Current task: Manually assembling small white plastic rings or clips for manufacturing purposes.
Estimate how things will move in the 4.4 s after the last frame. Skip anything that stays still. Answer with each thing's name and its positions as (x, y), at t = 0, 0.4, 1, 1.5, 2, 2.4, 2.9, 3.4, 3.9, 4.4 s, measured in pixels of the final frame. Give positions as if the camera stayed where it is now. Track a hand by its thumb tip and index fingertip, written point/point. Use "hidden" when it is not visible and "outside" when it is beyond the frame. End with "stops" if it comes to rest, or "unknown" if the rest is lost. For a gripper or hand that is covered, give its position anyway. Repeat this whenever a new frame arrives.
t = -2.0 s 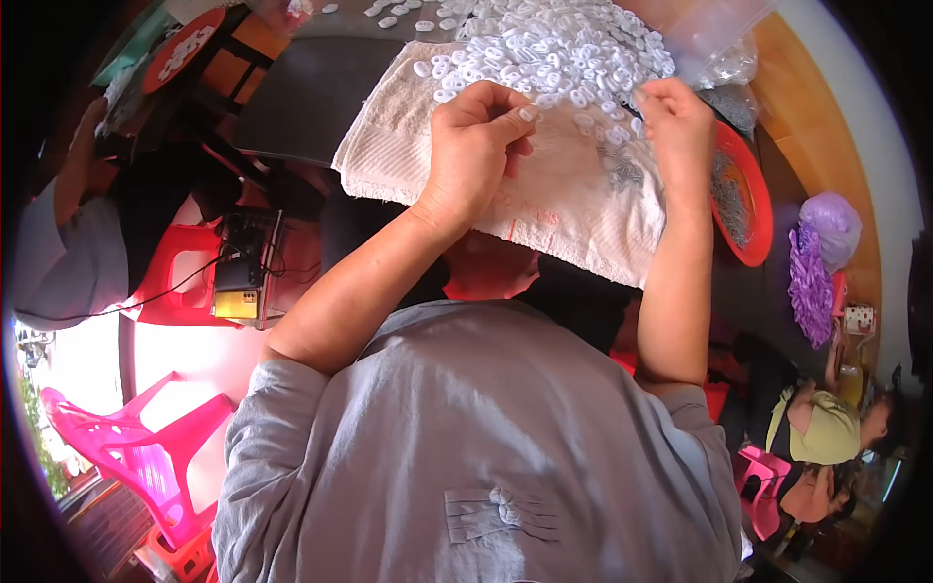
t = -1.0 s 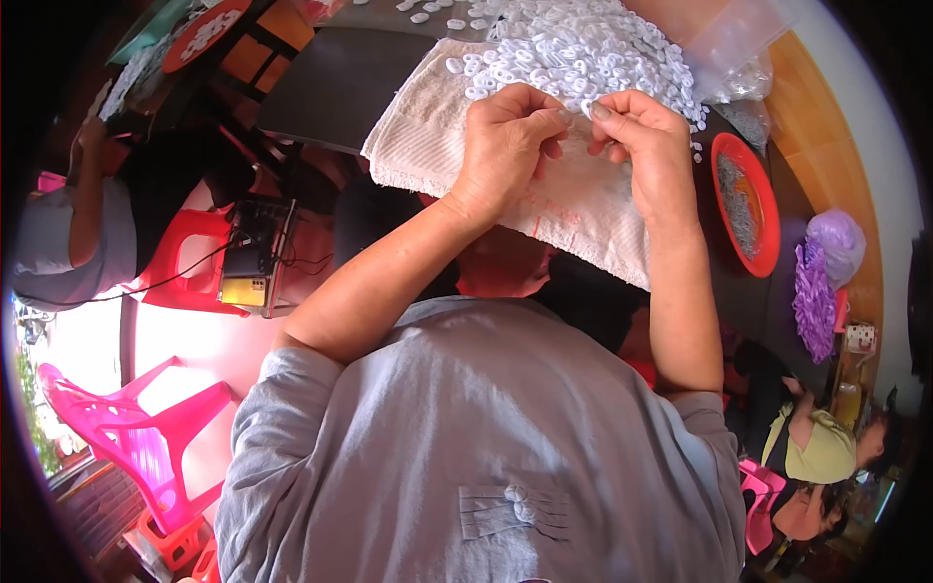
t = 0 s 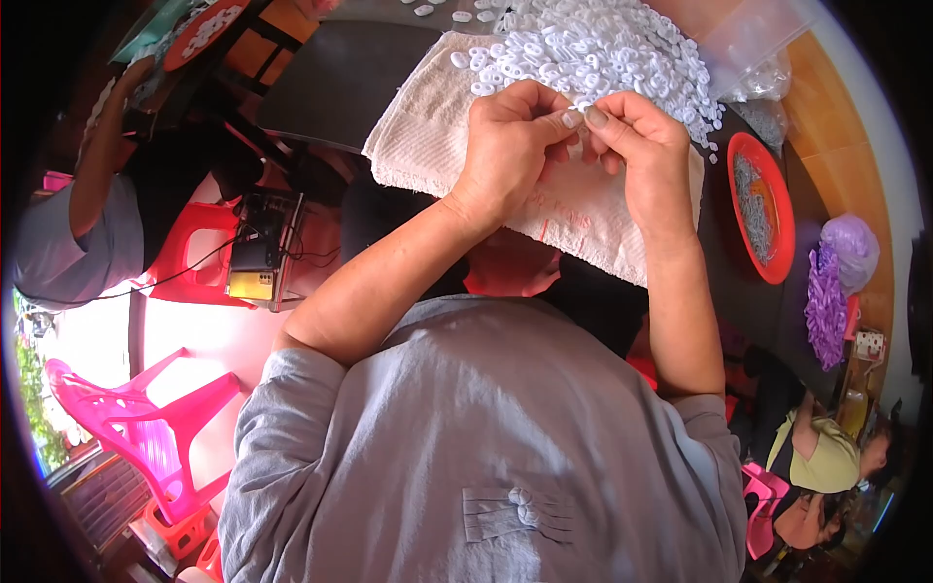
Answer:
white oval plastic buckle: (580, 106) (590, 127) hidden hidden (600, 139) (596, 155) (600, 145) (675, 132) hidden hidden
left hand: (574, 113)/(570, 117) (556, 92)/(557, 89) (557, 101)/(554, 91) (558, 104)/(556, 93) (591, 154)/(597, 126) (607, 178)/(599, 152) (603, 167)/(601, 138) (579, 163)/(580, 146) (572, 166)/(571, 153) (635, 322)/(672, 309)
right hand: (594, 113)/(586, 122) (595, 124)/(591, 130) (585, 158)/(575, 150) (586, 165)/(563, 143) (613, 134)/(609, 151) (610, 141)/(602, 161) (617, 141)/(610, 156) (688, 136)/(688, 138) (769, 61)/(770, 65) (731, 101)/(727, 96)

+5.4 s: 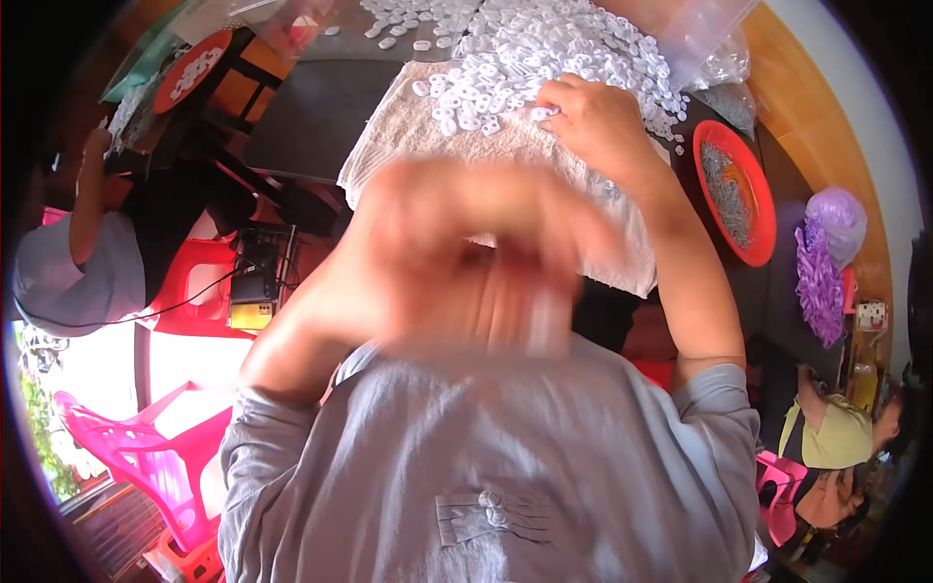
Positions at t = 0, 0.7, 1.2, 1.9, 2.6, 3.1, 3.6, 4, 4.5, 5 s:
thin metal pin: hidden hidden hidden hidden (552, 140) (515, 119) (517, 119) (514, 122) (510, 134) (517, 127)
left hand: (537, 283)/(571, 249) (524, 119)/(516, 111) (521, 117)/(521, 114) (522, 157)/(509, 154) (515, 139)/(516, 134) (505, 124)/(504, 122) (506, 127)/(507, 126) (509, 132)/(509, 129) stops
right hand: (554, 109)/(547, 103) (588, 99)/(591, 100) (557, 112)/(561, 105) (602, 185)/(601, 181) (558, 148)/(553, 140) (535, 127)/(522, 117) (542, 126)/(528, 112) (541, 129)/(525, 117) (535, 133)/(525, 126) (538, 130)/(537, 118)

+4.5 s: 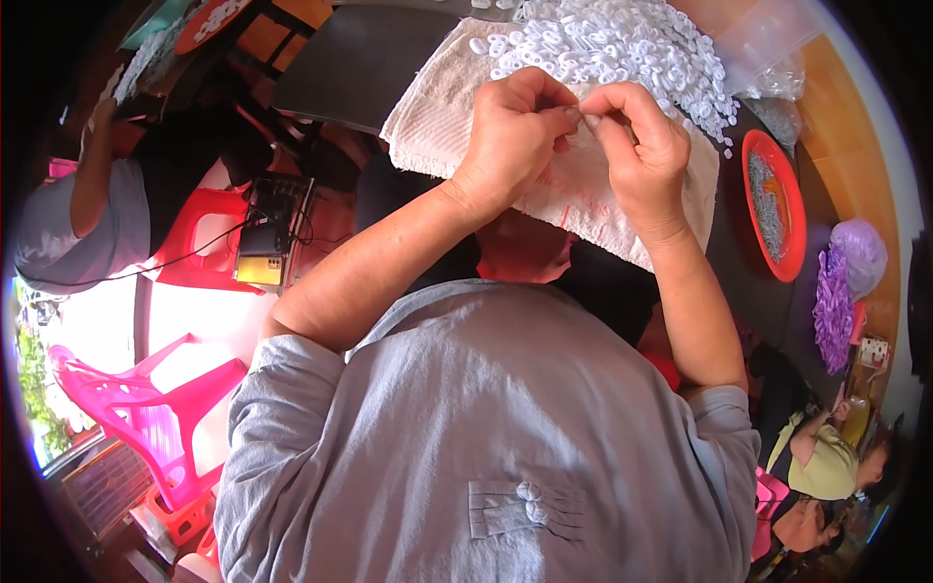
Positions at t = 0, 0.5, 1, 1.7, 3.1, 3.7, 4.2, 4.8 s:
white oval plastic buckle: hidden hidden hidden hidden hidden (584, 103) (602, 118) (619, 149)
thin metal pin: (577, 108) (585, 102) (588, 101) (588, 100) (592, 104) (569, 88) (573, 86) (579, 92)
left hand: (576, 115)/(574, 108) (573, 112)/(571, 106) (584, 106)/(579, 107) (585, 104)/(584, 104) (584, 102)/(580, 106) (562, 85)/(560, 91) (564, 88)/(561, 91) (572, 93)/(567, 96)
right hand: (604, 112)/(597, 103) (606, 110)/(606, 98) (603, 102)/(600, 112) (600, 102)/(596, 115) (601, 111)/(599, 114) (626, 104)/(618, 97) (619, 112)/(610, 107) (674, 152)/(667, 142)

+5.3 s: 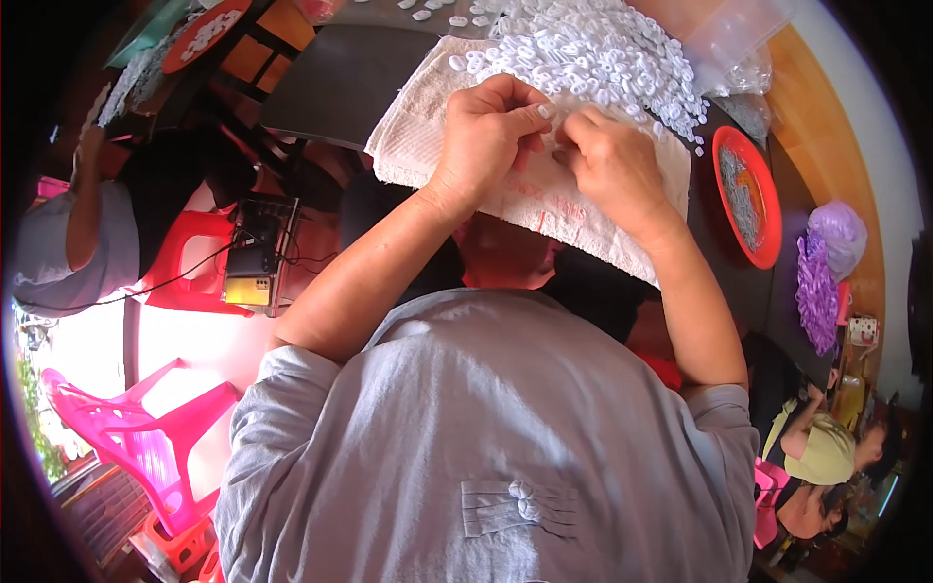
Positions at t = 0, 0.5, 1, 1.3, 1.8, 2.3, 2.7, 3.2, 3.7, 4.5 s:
white oval plastic buckle: (583, 131) (573, 105) (562, 103) (565, 102) (567, 107) (563, 105) (570, 107) hidden hidden (554, 144)
left hand: (545, 109)/(543, 111) (548, 103)/(544, 109) (548, 107)/(545, 111) (553, 108)/(548, 113) (558, 113)/(555, 121) (557, 114)/(555, 118) (551, 114)/(545, 107) (524, 115)/(519, 100) (526, 118)/(528, 103) (547, 161)/(547, 136)
right hand: (572, 142)/(577, 136) (576, 103)/(570, 102) (572, 105)/(563, 103) (576, 106)/(567, 100) (578, 108)/(569, 102) (574, 106)/(565, 107) (581, 106)/(574, 110) (563, 138)/(563, 132) (561, 133)/(565, 131) (568, 132)/(570, 152)

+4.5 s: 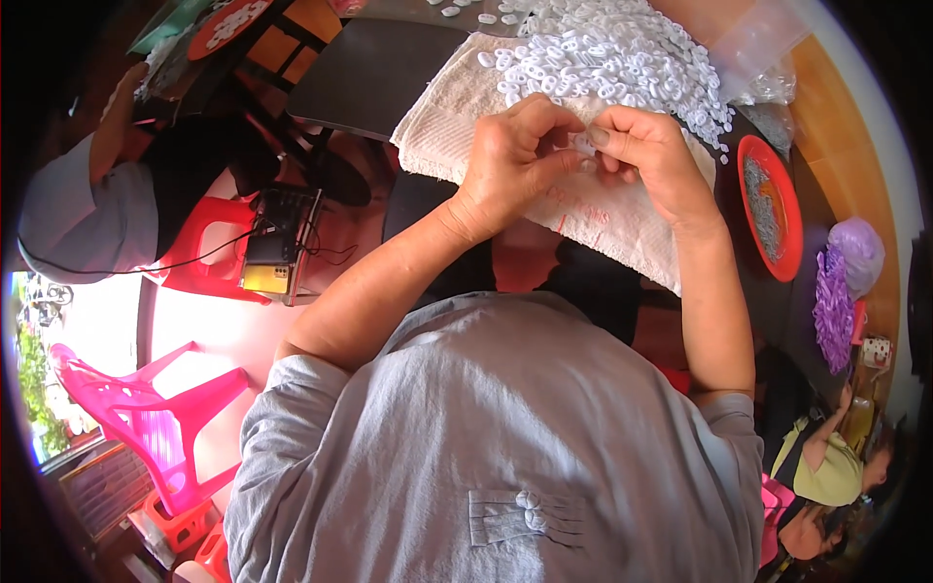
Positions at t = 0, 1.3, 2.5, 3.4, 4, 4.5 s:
left hand: (574, 160)/(575, 135) (541, 113)/(542, 101) (626, 140)/(632, 137) (631, 125)/(633, 122) (660, 96)/(660, 109) (579, 132)/(580, 126)
right hand: (596, 131)/(598, 152) (675, 120)/(671, 122) (665, 137)/(662, 128) (672, 121)/(668, 112) (677, 111)/(677, 103) (663, 117)/(658, 111)

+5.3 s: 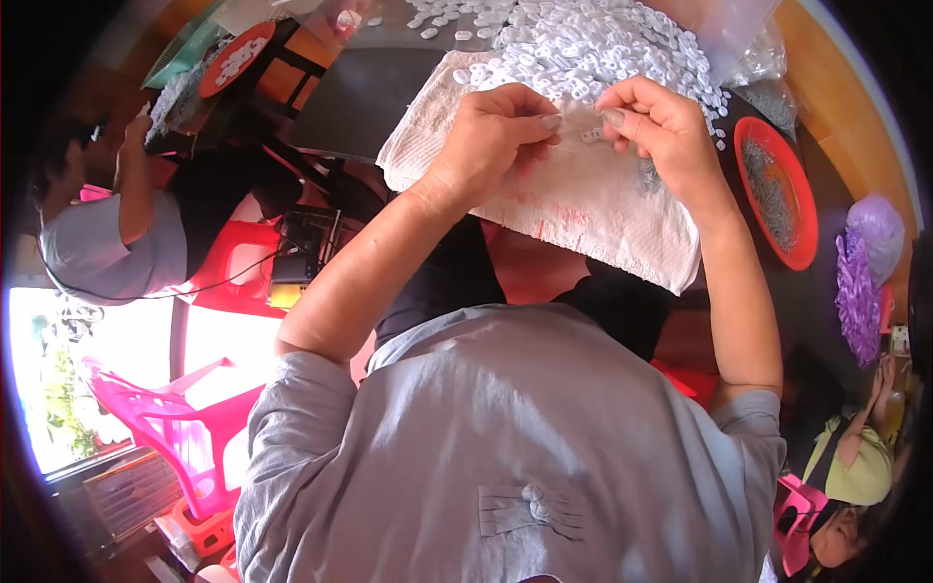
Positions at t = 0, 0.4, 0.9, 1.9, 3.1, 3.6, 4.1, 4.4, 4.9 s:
thin metal pin: (602, 112) (590, 105) (588, 111) (580, 118) (580, 119) (578, 113) stops
left hand: (556, 122)/(556, 124) (572, 111)/(576, 116) (576, 115)/(577, 117) (572, 121)/(571, 124) (575, 123)/(573, 127) (569, 117)/(567, 120) stops
right hand: (612, 112)/(603, 111) (598, 105)/(592, 108) (600, 113)/(595, 112) (588, 122)/(585, 122) (593, 123)/(591, 122) (588, 117)/(583, 118) (592, 114)/(594, 130) (592, 122)/(591, 129) (594, 111)/(591, 114)

